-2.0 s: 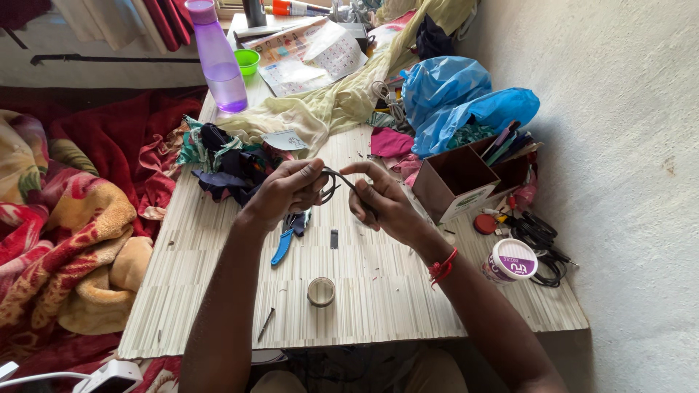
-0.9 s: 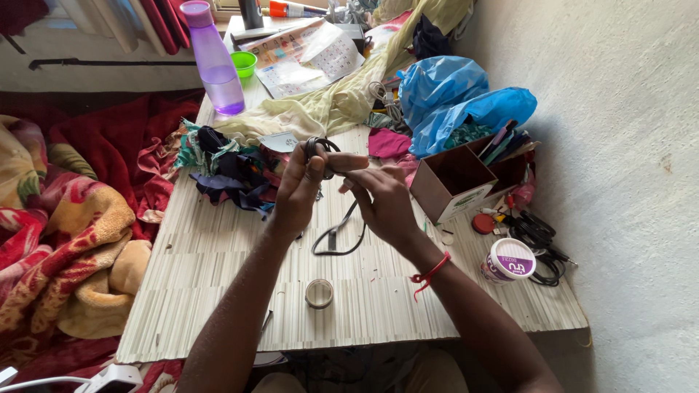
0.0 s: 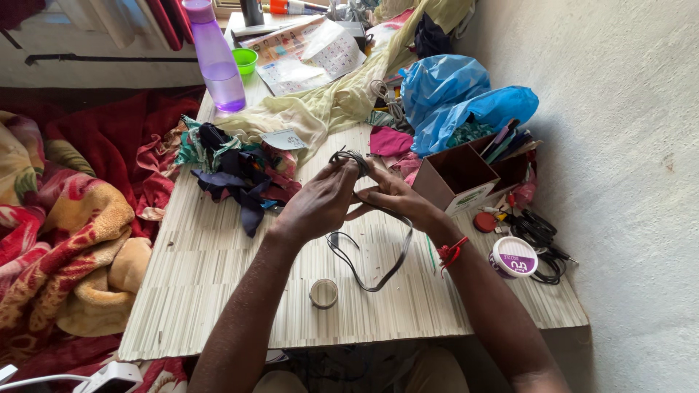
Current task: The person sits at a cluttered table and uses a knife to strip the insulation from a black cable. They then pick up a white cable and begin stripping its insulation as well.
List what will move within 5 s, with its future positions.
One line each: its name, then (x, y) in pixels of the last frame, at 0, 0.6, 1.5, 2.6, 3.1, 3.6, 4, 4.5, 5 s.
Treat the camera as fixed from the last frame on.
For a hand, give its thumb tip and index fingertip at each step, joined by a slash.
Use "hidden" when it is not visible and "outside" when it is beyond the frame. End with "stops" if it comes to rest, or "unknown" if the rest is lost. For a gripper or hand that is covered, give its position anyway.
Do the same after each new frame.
black cable: (349, 164) (330, 155) (367, 170) (357, 194) (320, 151) (328, 152) (294, 123) (355, 180) (367, 191)
left hand: (359, 199)/(358, 167) (340, 174)/(335, 168) (350, 183)/(348, 194) (348, 184)/(342, 205) (303, 151)/(322, 152) (329, 160)/(337, 148) (287, 144)/(294, 132) (338, 176)/(359, 193) (350, 185)/(369, 204)
right hand: (364, 194)/(351, 163) (356, 204)/(353, 201) (380, 170)/(372, 161) (375, 191)/(367, 201) (349, 193)/(347, 179) (371, 185)/(376, 239) (391, 178)/(359, 220) (363, 175)/(382, 141) (367, 171)/(373, 160)

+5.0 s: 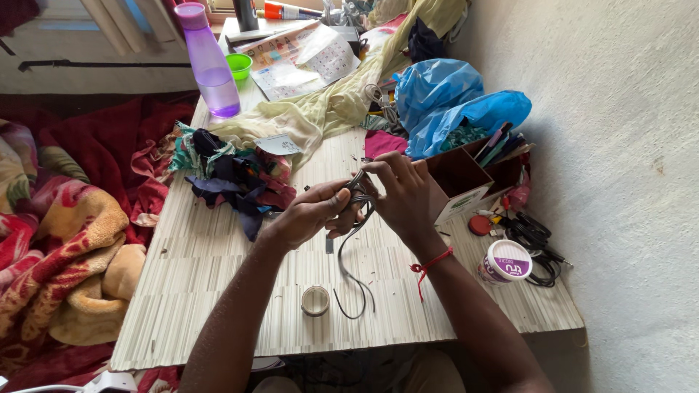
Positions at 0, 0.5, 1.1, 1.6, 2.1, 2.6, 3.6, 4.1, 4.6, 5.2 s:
black cable: (359, 196) (328, 165) (348, 170) (342, 172) (335, 169) (335, 185) (312, 153) (344, 172) (363, 200) (356, 192)
left hand: (342, 190)/(362, 209) (314, 159)/(331, 162) (347, 188)/(349, 175) (345, 185)/(338, 180) (324, 168)/(322, 182) (325, 167)/(330, 191) (322, 161)/(325, 152) (351, 190)/(344, 182) (362, 194)/(361, 209) (345, 178)/(359, 201)
right hand: (360, 176)/(366, 165) (343, 190)/(342, 187) (358, 194)/(347, 210) (381, 176)/(345, 174) (345, 191)/(357, 161) (358, 175)/(358, 167) (344, 211)/(334, 236) (410, 169)/(362, 210) (376, 187)/(365, 172) (371, 184)/(349, 173)

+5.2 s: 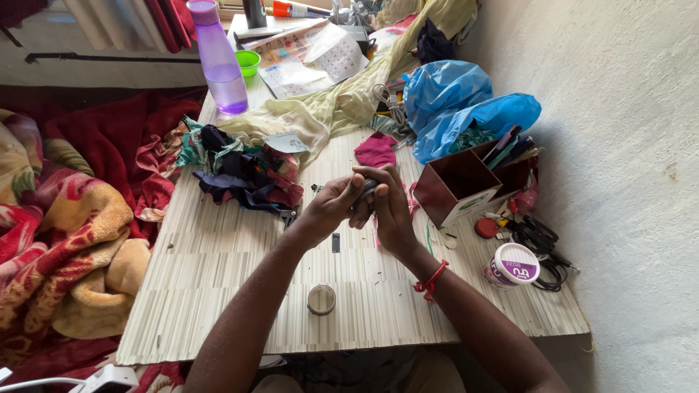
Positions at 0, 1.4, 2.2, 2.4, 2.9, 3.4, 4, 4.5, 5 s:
black cable: (366, 192) (347, 172) (345, 172) (342, 172) (356, 179) (349, 186) (362, 182) (373, 179) (369, 182)
left hand: (355, 177)/(368, 201) (334, 162)/(341, 166) (331, 160)/(347, 155) (331, 158)/(340, 152) (348, 175)/(354, 144) (350, 183)/(336, 132) (336, 166)/(340, 151) (308, 186)/(310, 173) (310, 183)/(309, 183)
right hand: (382, 185)/(359, 173) (377, 175)/(365, 166) (364, 192)/(356, 178) (353, 201)/(352, 183) (359, 187)/(371, 150) (359, 190)/(351, 158) (374, 175)/(366, 161) (383, 173)/(375, 158) (379, 176)/(370, 162)

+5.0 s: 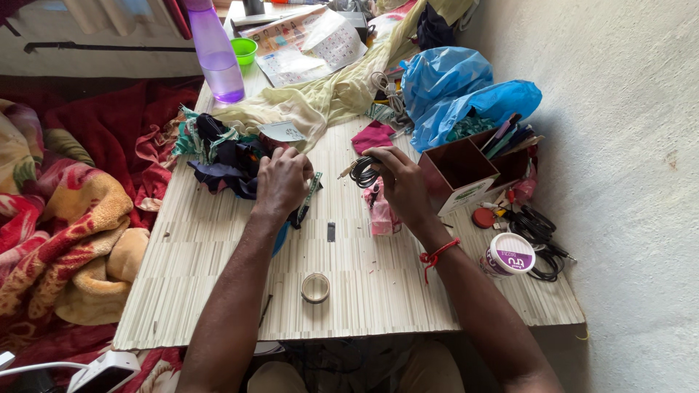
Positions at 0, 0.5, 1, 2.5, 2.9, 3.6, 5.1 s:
black cable: (365, 171) (368, 168) (382, 157) (367, 167) (350, 173) (351, 181) (342, 197)
green and white patterned fabric strip: (311, 190) (334, 168) (371, 196) (371, 196) hidden hidden hidden
left hand: (307, 172)/(306, 172) (327, 155)/(307, 153) (332, 176)/(299, 165) (325, 155)/(305, 142) (361, 192)/(333, 153) (349, 188)/(339, 171) (336, 193)/(326, 185)
right hand: (375, 164)/(366, 151) (378, 162)/(372, 148) (391, 153)/(387, 139) (380, 163)/(373, 146) (363, 173)/(357, 159) (361, 178)/(355, 161) (355, 197)/(341, 185)

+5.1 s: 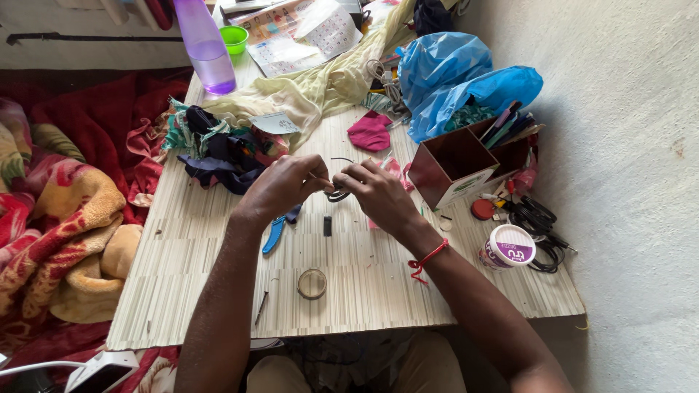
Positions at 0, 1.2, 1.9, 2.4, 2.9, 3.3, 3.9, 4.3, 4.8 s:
black cable: (337, 190) (335, 190) (348, 189) (339, 168) (339, 165) (342, 161) (350, 159) (346, 161) (353, 168)
left hand: (331, 187)/(321, 178) (332, 174)/(328, 178) (347, 186)/(338, 179) (334, 161)/(324, 159) (334, 156)/(327, 154) (337, 155)/(331, 151) (342, 159)/(344, 149) (339, 160)/(340, 146) (335, 168)/(323, 151)
right hand: (351, 189)/(337, 178) (344, 184)/(345, 174) (350, 184)/(356, 172) (350, 174)/(355, 150) (366, 156)/(346, 154) (353, 166)/(341, 156) (359, 162)/(355, 149) (353, 162)/(350, 129) (353, 178)/(345, 133)

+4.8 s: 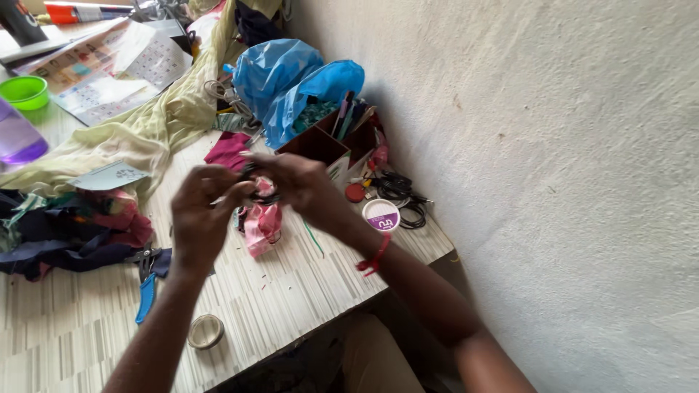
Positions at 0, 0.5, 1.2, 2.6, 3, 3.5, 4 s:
black cable: (260, 183) (442, 186) (451, 200) (431, 189) stops
white cable: (222, 97) (222, 97) (222, 97) (289, 157) (257, 182) (233, 179) (239, 191)
left hand: (247, 187)/(231, 173) (415, 198)/(427, 182) (403, 207)/(392, 209) (284, 195)/(266, 161) (260, 193)/(255, 176) (252, 192)/(243, 175) (246, 191)/(245, 181)
right hand: (265, 193)/(244, 152) (444, 177)/(437, 169) (450, 188)/(457, 180) (308, 173)/(311, 164) (284, 188)/(287, 175) (271, 184)/(266, 165) (285, 199)/(266, 185)

